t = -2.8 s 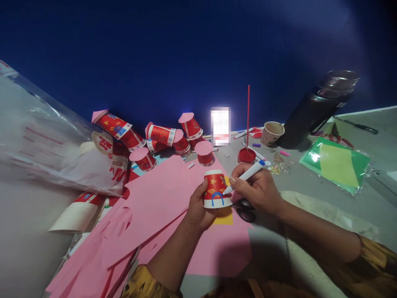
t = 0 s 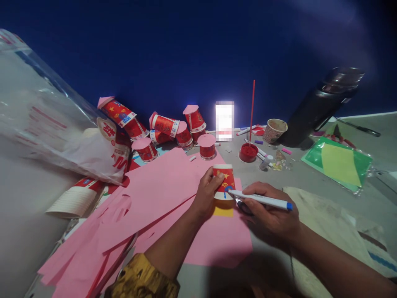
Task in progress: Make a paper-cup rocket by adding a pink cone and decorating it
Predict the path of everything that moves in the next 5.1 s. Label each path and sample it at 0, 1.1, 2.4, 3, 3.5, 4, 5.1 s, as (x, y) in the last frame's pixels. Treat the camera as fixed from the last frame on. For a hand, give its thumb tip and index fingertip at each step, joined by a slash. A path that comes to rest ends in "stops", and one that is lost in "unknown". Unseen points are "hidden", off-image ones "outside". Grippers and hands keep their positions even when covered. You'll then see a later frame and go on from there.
white marker with blue end: (261, 199) (262, 199) (266, 195) (267, 198) (265, 202) (263, 202) (270, 194)
right hand: (244, 199)/(242, 196) (247, 196)/(245, 200) (249, 194)/(247, 196) (250, 196)/(247, 200) (249, 198)/(246, 203) (248, 199)/(245, 204) (251, 193)/(251, 199)

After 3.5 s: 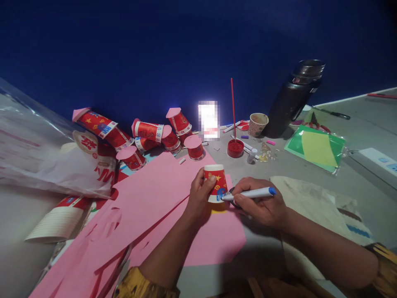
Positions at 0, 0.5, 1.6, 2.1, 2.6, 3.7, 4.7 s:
red paper cup with blue drawing: (216, 184) (215, 183) (217, 184) (217, 183) (216, 180) (208, 180) (218, 186)
white marker with blue end: (249, 195) (248, 195) (253, 187) (254, 190) (253, 171) (237, 174) (232, 174)
left hand: (217, 175)/(217, 175) (217, 175)/(216, 176) (216, 174)/(216, 176) (215, 174)/(216, 176) (210, 171)/(215, 171) (192, 163)/(213, 167) (221, 211)/(219, 165)
right hand: (234, 194)/(232, 199) (234, 195)/(232, 200) (236, 188)/(237, 194) (239, 189)/(240, 198) (247, 165)/(247, 173) (225, 199)/(225, 163) (222, 209)/(219, 163)

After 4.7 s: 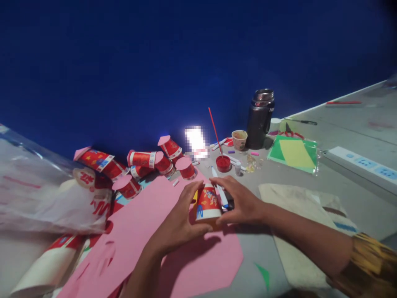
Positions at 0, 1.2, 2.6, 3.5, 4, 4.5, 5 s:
red paper cup with blue drawing: (208, 203) (204, 201) (213, 211) stops
white marker with blue end: (220, 189) (233, 207) (240, 191) (239, 194) stops
left hand: (211, 228)/(205, 183) (217, 217)/(201, 185) (226, 227)/(206, 185) (230, 230)/(208, 187) stops
right hand: (215, 226)/(207, 180) (221, 207)/(220, 211) (227, 192)/(226, 196) (225, 193)/(224, 198) stops

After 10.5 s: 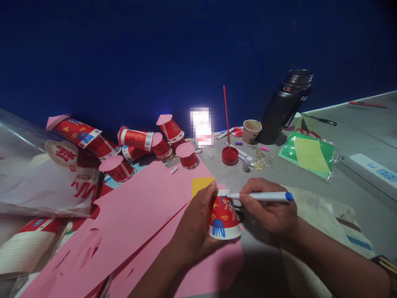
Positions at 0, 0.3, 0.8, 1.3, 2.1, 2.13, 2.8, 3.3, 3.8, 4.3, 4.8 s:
white marker with blue end: (260, 196) (266, 193) (262, 195) (262, 194) (263, 199) (264, 199) (264, 200) (265, 197) (265, 200) (265, 202) (261, 206)
right hand: (242, 194)/(243, 202) (247, 191)/(247, 198) (244, 192)/(245, 200) (245, 191)/(245, 199) (245, 196)/(246, 205) (245, 196)/(246, 205) (245, 194)/(246, 204) (246, 192)/(247, 202) (245, 198)/(246, 207) (244, 199)/(245, 208) (241, 204)/(241, 213)

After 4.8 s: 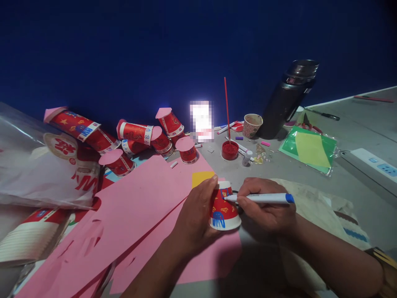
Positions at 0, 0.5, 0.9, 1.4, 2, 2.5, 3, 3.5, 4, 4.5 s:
red paper cup with blue drawing: (225, 206) (224, 205) (226, 208) (226, 208) (226, 209) (226, 209) (226, 209) (225, 208) (222, 204) (213, 193)
white marker with blue end: (259, 198) (264, 191) (260, 194) (260, 196) (265, 190) (264, 192) (263, 191) (260, 194) (248, 181) (230, 182)
left hand: (233, 223)/(217, 180) (234, 222)/(216, 178) (234, 224)/(219, 181) (234, 223)/(219, 181) (236, 228)/(217, 179) (236, 228)/(219, 182) (236, 227)/(218, 181) (236, 224)/(217, 180) (235, 226)/(206, 173) (222, 224)/(187, 166)
right hand: (240, 196)/(240, 204) (245, 188)/(247, 197) (241, 191)/(242, 199) (241, 191)/(242, 200) (246, 186)/(248, 195) (245, 188)/(246, 197) (244, 188)/(244, 197) (241, 192)/(243, 201) (232, 193)/(232, 173) (224, 222)/(216, 170)

